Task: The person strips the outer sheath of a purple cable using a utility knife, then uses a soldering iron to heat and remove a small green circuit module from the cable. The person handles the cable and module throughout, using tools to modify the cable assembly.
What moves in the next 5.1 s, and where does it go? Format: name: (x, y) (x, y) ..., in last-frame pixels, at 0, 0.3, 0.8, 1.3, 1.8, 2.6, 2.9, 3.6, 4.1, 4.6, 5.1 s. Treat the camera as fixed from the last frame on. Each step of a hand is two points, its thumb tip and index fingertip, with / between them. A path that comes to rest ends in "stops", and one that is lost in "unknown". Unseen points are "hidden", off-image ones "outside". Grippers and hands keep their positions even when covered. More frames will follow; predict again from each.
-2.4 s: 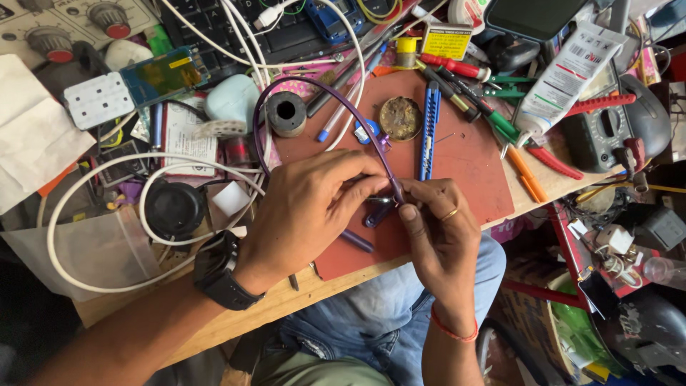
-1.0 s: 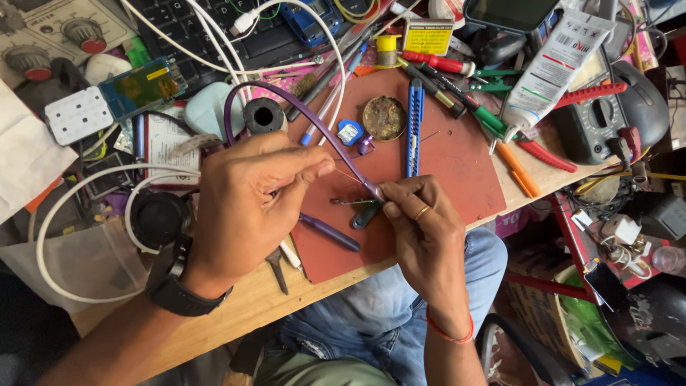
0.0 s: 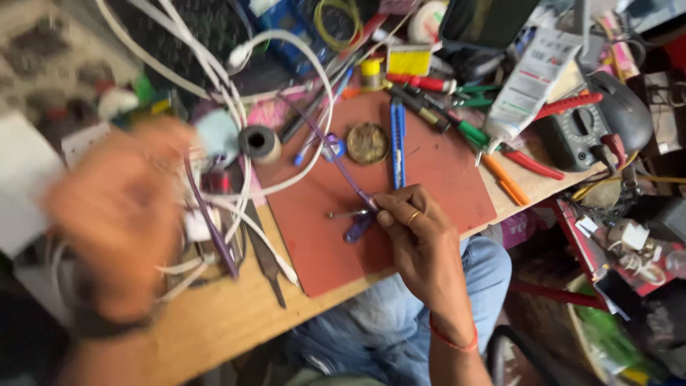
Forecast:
purple neckband earphone cable: (295, 107) (280, 79) (286, 81) (286, 77) (250, 85) (239, 94) (235, 102) (259, 126) (271, 97) (267, 111) (245, 97)
left hand: (201, 112)/(195, 93) (230, 171)/(229, 160) (292, 209)/(279, 207) (333, 211)/(336, 186) (353, 214)/(354, 188) (351, 211)/(357, 192) (352, 212)/(357, 196) (368, 239)/(368, 217) (370, 241)/(373, 217) (372, 253)/(378, 230) (365, 244)/(364, 220)
right hand: (386, 216)/(379, 199) (392, 211)/(381, 194) (404, 202)/(391, 185) (402, 203)/(392, 186) (388, 224)/(382, 209) (379, 233)/(383, 215) (371, 229)/(378, 217) (387, 227)/(389, 227) (395, 221)/(394, 219) (514, 193)/(540, 205) (424, 208)/(437, 201)

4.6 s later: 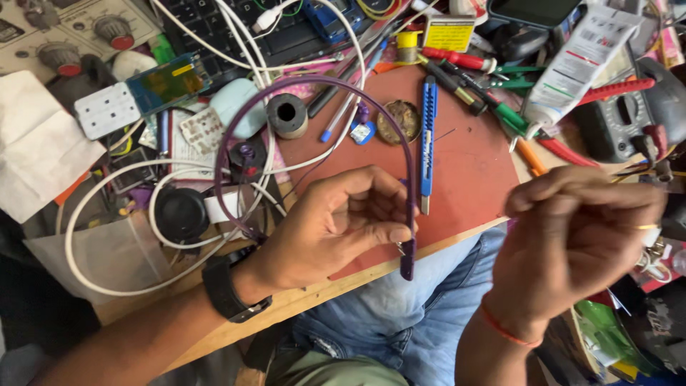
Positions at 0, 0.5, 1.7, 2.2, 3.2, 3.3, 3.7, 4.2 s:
purple neckband earphone cable: (300, 79) (278, 62) (332, 23) (331, 3) (284, 24) (331, 63) (344, 116) (312, 166)
left hand: (404, 237)/(410, 213) (397, 227)/(396, 202) (374, 225)/(375, 213) (257, 158)/(155, 106) (198, 132)/(121, 84) (203, 136)/(128, 88) (280, 153)/(288, 144) (320, 156)/(323, 132)
right hand: (561, 179)/(588, 193) (453, 193)/(468, 186) (440, 222)/(453, 210) (487, 201)/(503, 186) (563, 133)/(585, 121) (567, 112)/(580, 100) (496, 88)/(508, 71) (395, 115)/(393, 100)

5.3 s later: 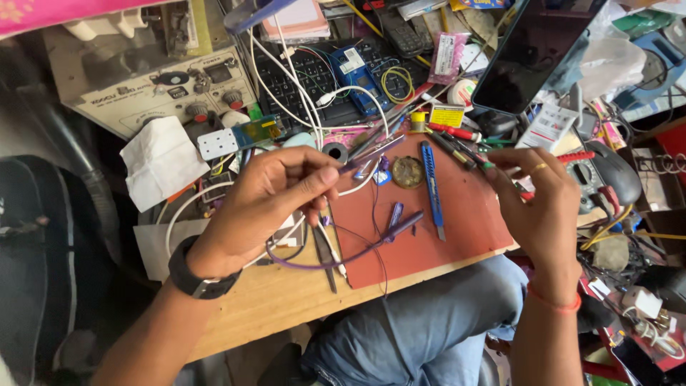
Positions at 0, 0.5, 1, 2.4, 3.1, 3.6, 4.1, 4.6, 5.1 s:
purple neckband earphone cable: (295, 265) (375, 309) (387, 290) (385, 288) (387, 286) (397, 311) (412, 307) (409, 308) (398, 315)
white glue tube: (544, 131) (544, 131) (544, 131) (544, 131) (544, 131) (544, 131) (553, 146) (529, 156) (537, 149)
left hand: (329, 175)/(339, 179) (357, 197)/(374, 198) (382, 222)/(397, 223) (380, 215)/(389, 222) (376, 226)/(385, 230) (351, 254)/(361, 249) (331, 254)/(346, 247) (331, 251)/(345, 242) (340, 250)/(351, 242)
right hand: (491, 172)/(495, 155) (447, 256)/(440, 238) (448, 231)/(445, 219) (495, 235)/(501, 225) (501, 207)/(510, 193) (515, 157)/(594, 108) (568, 152)/(604, 132) (514, 180)/(519, 177) (494, 172)/(502, 163)

